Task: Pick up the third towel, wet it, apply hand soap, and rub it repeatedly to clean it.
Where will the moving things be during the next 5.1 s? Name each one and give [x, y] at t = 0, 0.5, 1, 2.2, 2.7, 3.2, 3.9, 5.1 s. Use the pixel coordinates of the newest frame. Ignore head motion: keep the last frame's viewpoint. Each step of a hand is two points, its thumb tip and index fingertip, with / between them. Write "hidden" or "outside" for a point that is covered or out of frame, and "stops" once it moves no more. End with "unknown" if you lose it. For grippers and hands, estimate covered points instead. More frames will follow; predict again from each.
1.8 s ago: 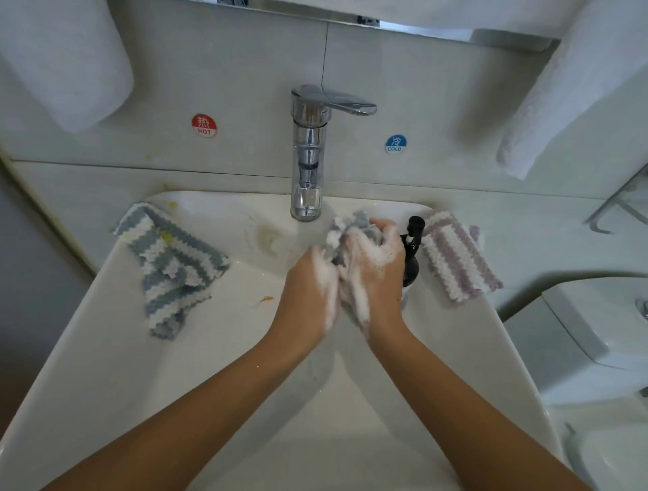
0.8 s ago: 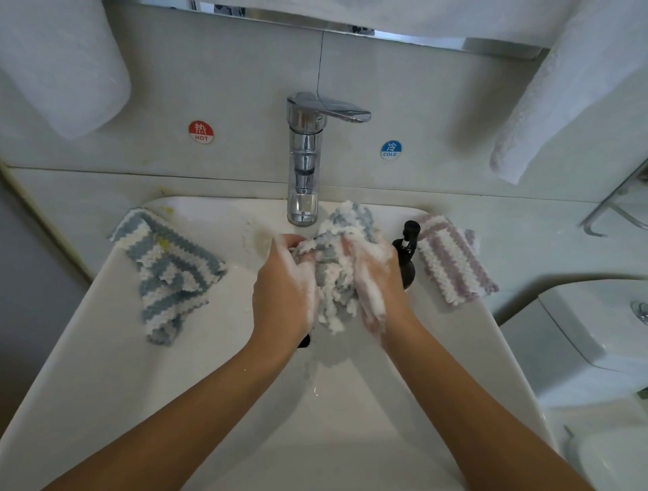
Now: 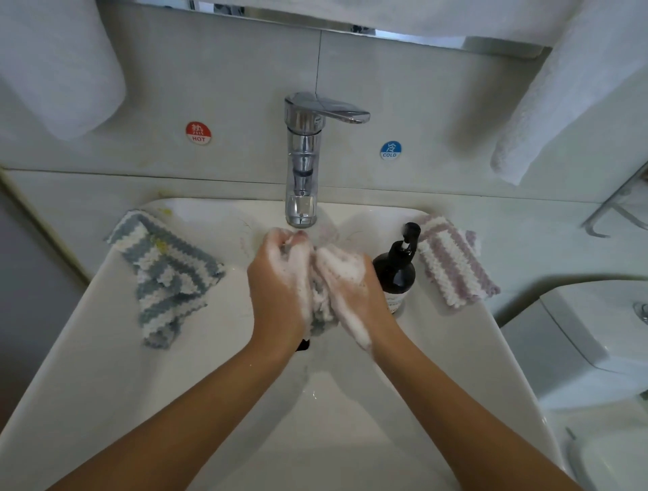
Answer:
blue and white striped towel: [318, 286] [312, 268] [316, 282] [318, 293] [300, 270] [310, 264] [275, 260] [298, 280]
chrome faucet lever: [329, 108] [329, 108] [328, 108] [323, 95] stops
left hand: [301, 232]/[307, 245] [291, 223]/[295, 237] [298, 227]/[290, 258] [302, 232]/[302, 269] [271, 223]/[292, 242] [296, 234]/[304, 240] [265, 231]/[279, 251] [286, 236]/[300, 264]
right hand: [319, 261]/[324, 281] [321, 232]/[308, 239] [350, 110]/[360, 108] [346, 113]/[362, 94] [300, 291]/[300, 260] [320, 236]/[303, 259] [264, 267]/[267, 262] [299, 248]/[281, 266]

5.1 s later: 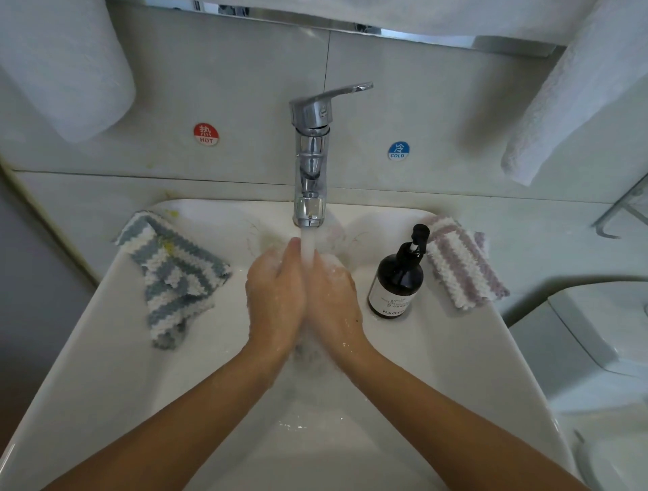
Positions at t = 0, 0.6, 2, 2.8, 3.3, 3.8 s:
blue and white striped towel: [306, 281] [296, 265] [315, 283] [313, 262] [309, 267] [305, 266]
left hand: [294, 238]/[308, 266] [271, 223]/[279, 234] [299, 244]/[319, 269] [289, 235]/[290, 230] [288, 237]/[300, 253] [270, 248]/[284, 238]
right hand: [307, 249]/[289, 268] [298, 244]/[285, 262] [309, 247]/[305, 283] [337, 244]/[324, 263] [306, 238]/[307, 244] [314, 243]/[308, 244]

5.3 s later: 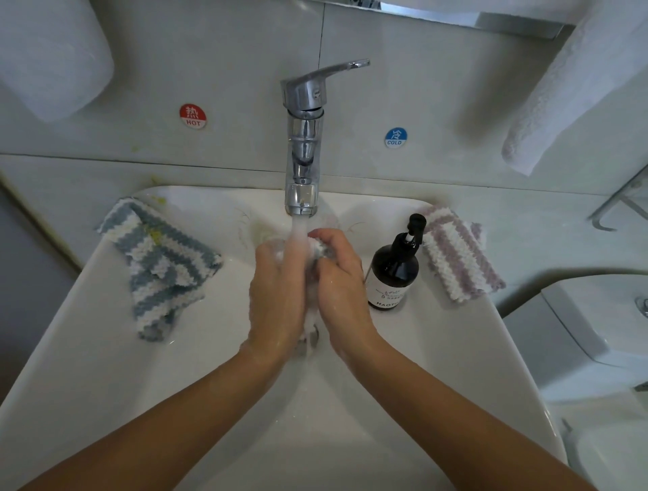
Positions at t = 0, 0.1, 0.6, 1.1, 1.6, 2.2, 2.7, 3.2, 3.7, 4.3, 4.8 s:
blue and white striped towel: [309, 265] [305, 268] [304, 260] [303, 270] [308, 256] [296, 256] [297, 255] [290, 261] [305, 252] [299, 262] [285, 249]
left hand: [297, 235]/[304, 247] [289, 229]/[291, 232] [300, 241]/[293, 225] [281, 231]/[305, 258] [293, 221]/[296, 229] [272, 211]/[275, 223] [261, 210]/[262, 217] [269, 219]/[259, 201] [296, 217]/[283, 221] [284, 226]/[300, 257] [274, 241]/[262, 210]
right hand: [315, 263]/[296, 236] [305, 255]/[288, 241] [304, 234]/[296, 232] [285, 243]/[279, 273] [311, 227]/[305, 235] [316, 227]/[322, 255] [345, 218]/[339, 242] [291, 237]/[301, 232] [308, 248]/[309, 209] [315, 226]/[307, 247] [285, 237]/[289, 232]

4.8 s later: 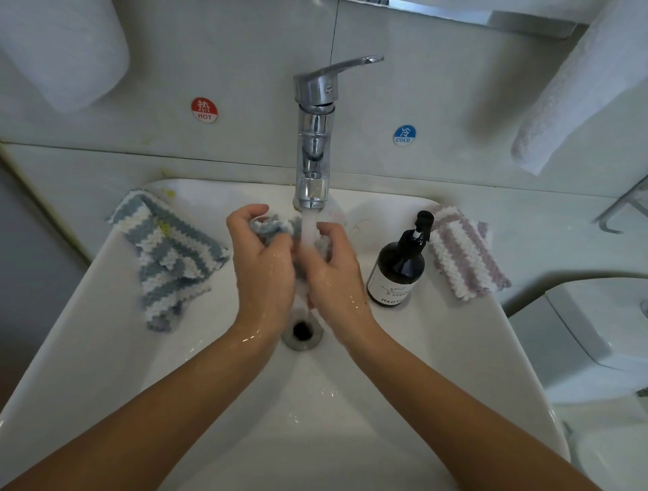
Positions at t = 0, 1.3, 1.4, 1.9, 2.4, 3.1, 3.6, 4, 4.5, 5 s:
blue and white striped towel: [294, 243] [304, 243] [307, 245] [309, 269] [282, 236] [322, 254] [302, 245] [311, 251] [303, 260] [318, 247]
left hand: [282, 234]/[272, 203] [278, 206]/[269, 210] [277, 217]/[280, 218] [299, 230]/[318, 249] [242, 216]/[260, 224] [309, 219]/[326, 242] [276, 213]/[298, 226] [274, 217]/[295, 233] [285, 221]/[307, 223] [316, 224]/[309, 228]
right hand: [294, 230]/[298, 226] [322, 227]/[317, 213] [323, 226]/[318, 216] [309, 229]/[292, 255] [294, 237]/[292, 240] [312, 221]/[314, 256] [310, 239]/[294, 219] [331, 222]/[318, 243] [302, 229]/[295, 241] [326, 218]/[313, 234]

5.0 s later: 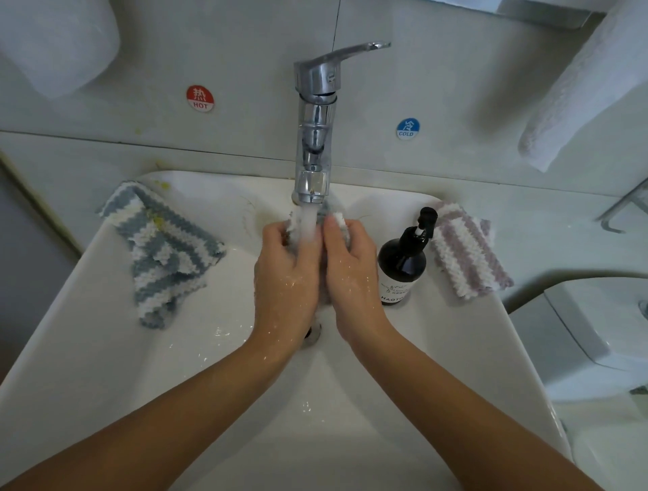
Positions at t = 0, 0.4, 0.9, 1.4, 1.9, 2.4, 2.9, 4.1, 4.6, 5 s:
blue and white striped towel: [318, 243] [305, 274] [325, 254] [317, 262] [305, 255] [304, 253] [283, 230] [314, 259] [303, 246] [278, 221]
left hand: [316, 219]/[308, 223] [284, 208]/[300, 233] [298, 211]/[307, 223] [299, 212]/[308, 226] [292, 214]/[301, 217] [300, 214]/[311, 235] [259, 204]/[269, 198] [302, 216]/[317, 248] [273, 212]/[288, 216] [244, 201]/[256, 186]
right hand: [326, 214]/[313, 229] [298, 216]/[290, 229] [338, 213]/[319, 222] [321, 209]/[302, 234] [308, 217]/[292, 242] [304, 228]/[288, 247] [282, 218]/[274, 228] [306, 217]/[289, 237] [305, 214]/[303, 230] [297, 216]/[291, 230]

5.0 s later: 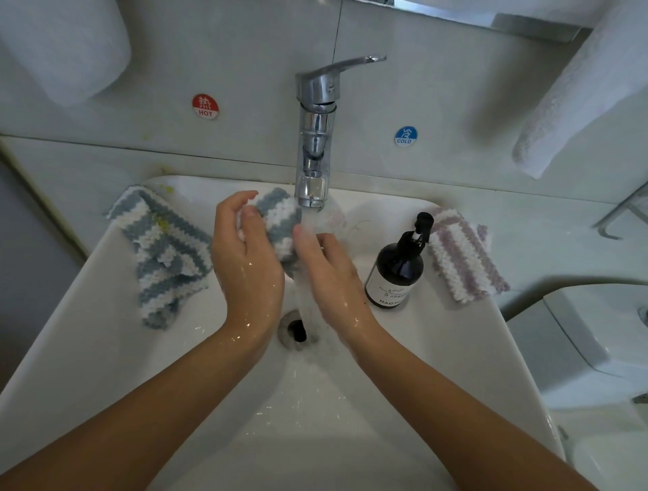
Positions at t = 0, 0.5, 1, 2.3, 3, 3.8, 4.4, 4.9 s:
blue and white striped towel: [278, 225] [288, 240] [312, 254] [323, 247] [312, 255] [314, 251] [322, 250] [315, 244]
left hand: [246, 205]/[258, 191] [257, 211]/[275, 196] [296, 219]/[304, 230] [320, 229]/[321, 235] [297, 219]/[297, 224] [311, 204]/[313, 209] [321, 220]/[337, 239] [313, 215]/[307, 210]
right hand: [297, 220]/[292, 233] [305, 216]/[291, 232] [315, 224]/[310, 227] [338, 210]/[325, 243] [314, 225]/[315, 244] [318, 207]/[313, 212] [331, 217]/[322, 244] [317, 224]/[313, 218]

